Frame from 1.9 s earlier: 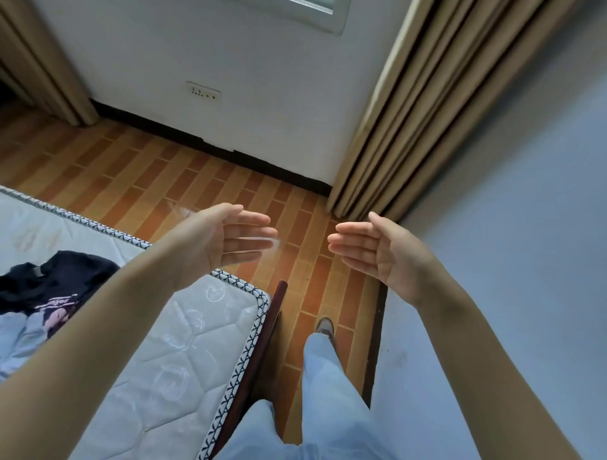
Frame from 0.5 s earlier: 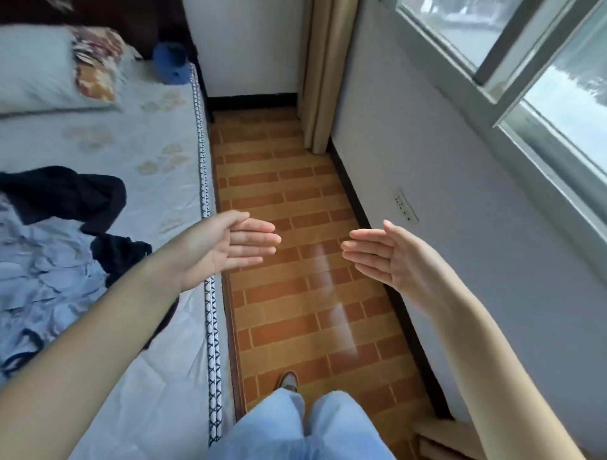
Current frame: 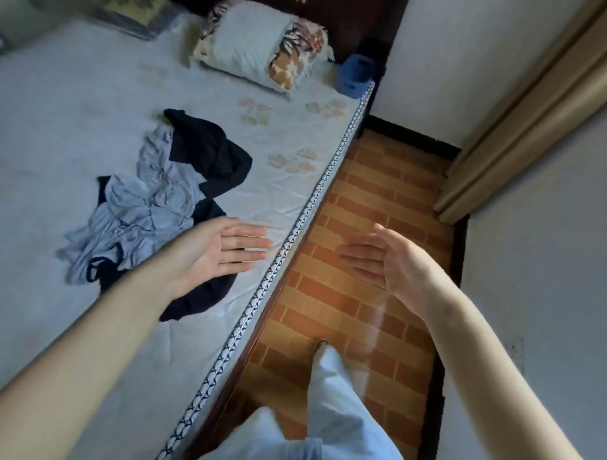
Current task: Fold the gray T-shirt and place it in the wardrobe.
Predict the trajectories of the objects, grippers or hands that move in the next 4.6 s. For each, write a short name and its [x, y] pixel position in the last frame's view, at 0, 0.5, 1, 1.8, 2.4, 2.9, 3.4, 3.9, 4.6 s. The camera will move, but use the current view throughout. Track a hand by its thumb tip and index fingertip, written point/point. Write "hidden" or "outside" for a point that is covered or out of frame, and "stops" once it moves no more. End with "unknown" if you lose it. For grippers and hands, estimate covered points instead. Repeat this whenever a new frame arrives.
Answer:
gray T-shirt with black collar and cat print: [116, 228] [116, 228] [116, 228] [116, 228] [128, 230] [119, 215] [101, 174] [72, 132] outside
left hand: [243, 222]/[266, 236] [189, 213]/[216, 215] [143, 221]/[166, 219] [156, 214]/[159, 215] [177, 253]/[166, 247] [144, 244]/[146, 245] [70, 182]/[78, 180] outside outside
right hand: [374, 228]/[343, 242] [299, 160]/[285, 182] [209, 170]/[204, 190] [167, 193]/[171, 205] [184, 241]/[172, 236] [164, 214]/[170, 211] [130, 152]/[137, 156] outside outside

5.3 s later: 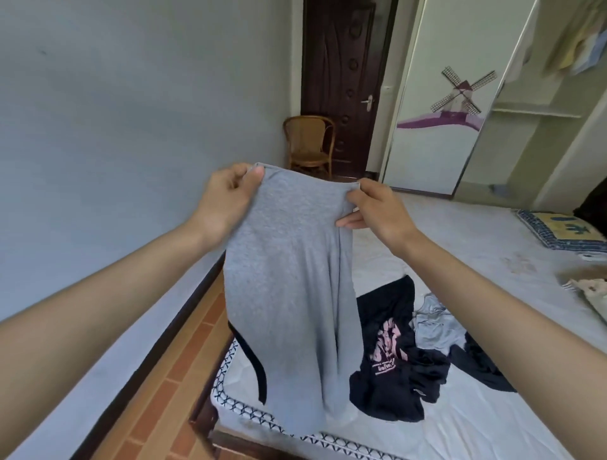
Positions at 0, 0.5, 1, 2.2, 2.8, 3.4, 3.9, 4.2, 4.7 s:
gray T-shirt with black collar and cat print: [292, 294] [139, 253] [106, 219] [199, 127] [231, 120] [278, 106] [303, 104] [311, 100] [317, 92]
left hand: [260, 165]/[258, 188] [56, 151]/[45, 174] [46, 144]/[58, 162] [188, 76]/[189, 89] [233, 75]/[236, 87] [285, 79]/[286, 89] [323, 79]/[326, 89] [342, 84]/[339, 89] [354, 70]/[354, 72]
right hand: [350, 194]/[348, 204] [177, 168]/[184, 180] [144, 161]/[149, 170] [227, 94]/[225, 97] [262, 96]/[262, 98] [308, 96]/[308, 100] [338, 103]/[336, 103] [347, 106]/[349, 109] [334, 127]/[346, 128]

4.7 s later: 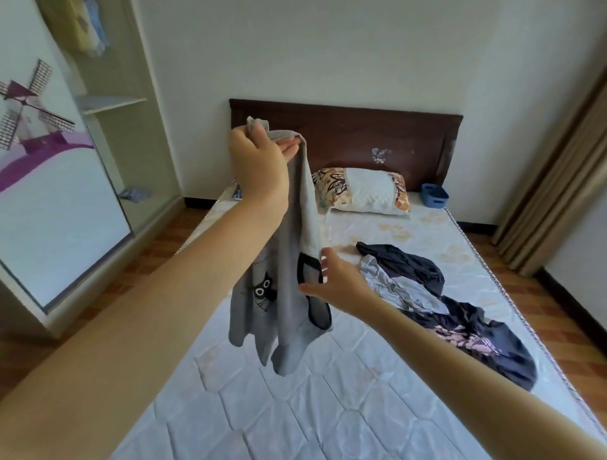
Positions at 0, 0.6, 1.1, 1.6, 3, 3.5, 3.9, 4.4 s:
gray T-shirt with black collar and cat print: [280, 261] [307, 292] [316, 310] [290, 300] [276, 257] [259, 297] [260, 341] [260, 341]
left hand: [249, 124]/[266, 128] [252, 205]/[216, 195] [263, 207]/[266, 196] [220, 179]/[220, 185] [210, 223]/[215, 206] [227, 248]/[225, 238] [255, 309]/[248, 294] [267, 406]/[265, 389]
right hand: [299, 284]/[316, 260] [322, 184]/[309, 187] [301, 209]/[304, 209] [382, 234]/[376, 239] [342, 184]/[339, 201] [281, 233]/[288, 237] [265, 300]/[270, 287] [272, 402]/[275, 383]

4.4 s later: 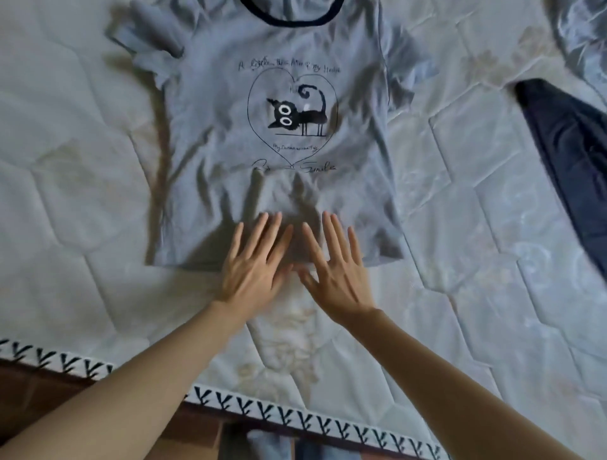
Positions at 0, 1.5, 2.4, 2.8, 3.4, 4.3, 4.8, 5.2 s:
gray T-shirt with black collar and cat print: [283, 128] [274, 174] [274, 173] [274, 173] [270, 163] [282, 152] [267, 165] [273, 158]
left hand: [286, 261]/[285, 226] [224, 309]/[224, 293] [261, 256]/[264, 226] [343, 167]/[350, 133] [383, 152]/[387, 124] [379, 127]/[372, 89] [349, 141]/[357, 133] [338, 99]/[342, 117]
right hand: [297, 263]/[307, 225] [320, 311]/[319, 296] [319, 254]/[343, 216] [376, 160]/[411, 134] [401, 131]/[396, 142] [417, 50]/[417, 56] [339, 64]/[339, 80] [365, 107]/[367, 95]

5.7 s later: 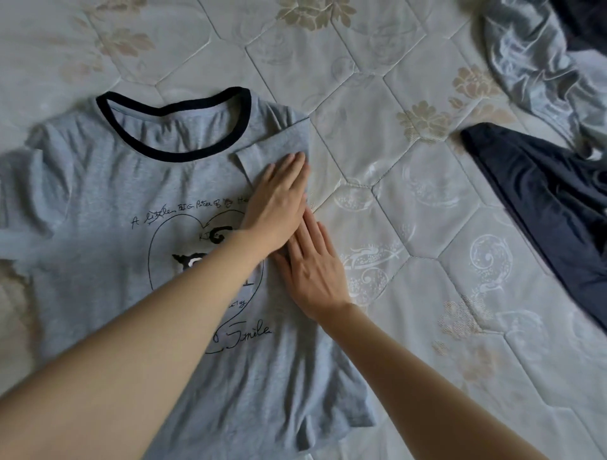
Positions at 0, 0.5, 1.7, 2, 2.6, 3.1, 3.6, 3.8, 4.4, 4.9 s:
gray T-shirt with black collar and cat print: [185, 280] [185, 280] [153, 300] [140, 298] [160, 289] [157, 293] [165, 289] [166, 289] [161, 290] [191, 282]
left hand: [304, 189]/[307, 156] [317, 142]/[315, 107] outside outside [11, 249]/outside [39, 232]/outside outside outside [26, 249]/[16, 250] [74, 261]/[78, 258]
right hand: [278, 248]/[290, 212] [280, 252]/[293, 217] outside [7, 138]/outside outside outside outside outside outside [95, 165]/[77, 149]

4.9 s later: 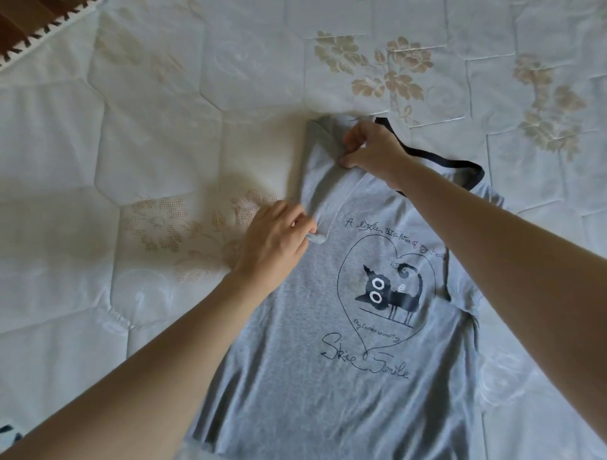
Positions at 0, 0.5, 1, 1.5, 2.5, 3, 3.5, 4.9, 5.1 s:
gray T-shirt with black collar and cat print: [358, 294] [357, 293] [362, 300] [362, 300] [362, 300] [362, 300] [369, 307] [389, 203] [385, 207]
left hand: [300, 230]/[305, 229] [289, 242]/[306, 238] [288, 229]/[297, 206] [301, 239]/[281, 203] [302, 391]/[319, 350] outside/[310, 410] [244, 436]/[267, 438] [332, 71]/[345, 71] [332, 70]/[344, 57]
right hand: [344, 165]/[344, 148] [314, 129]/[321, 129] [303, 169]/[298, 165] [305, 153]/[311, 120] [329, 372]/[341, 331] outside/[353, 434] outside [529, 165]/[522, 164] [515, 169]/[525, 155]

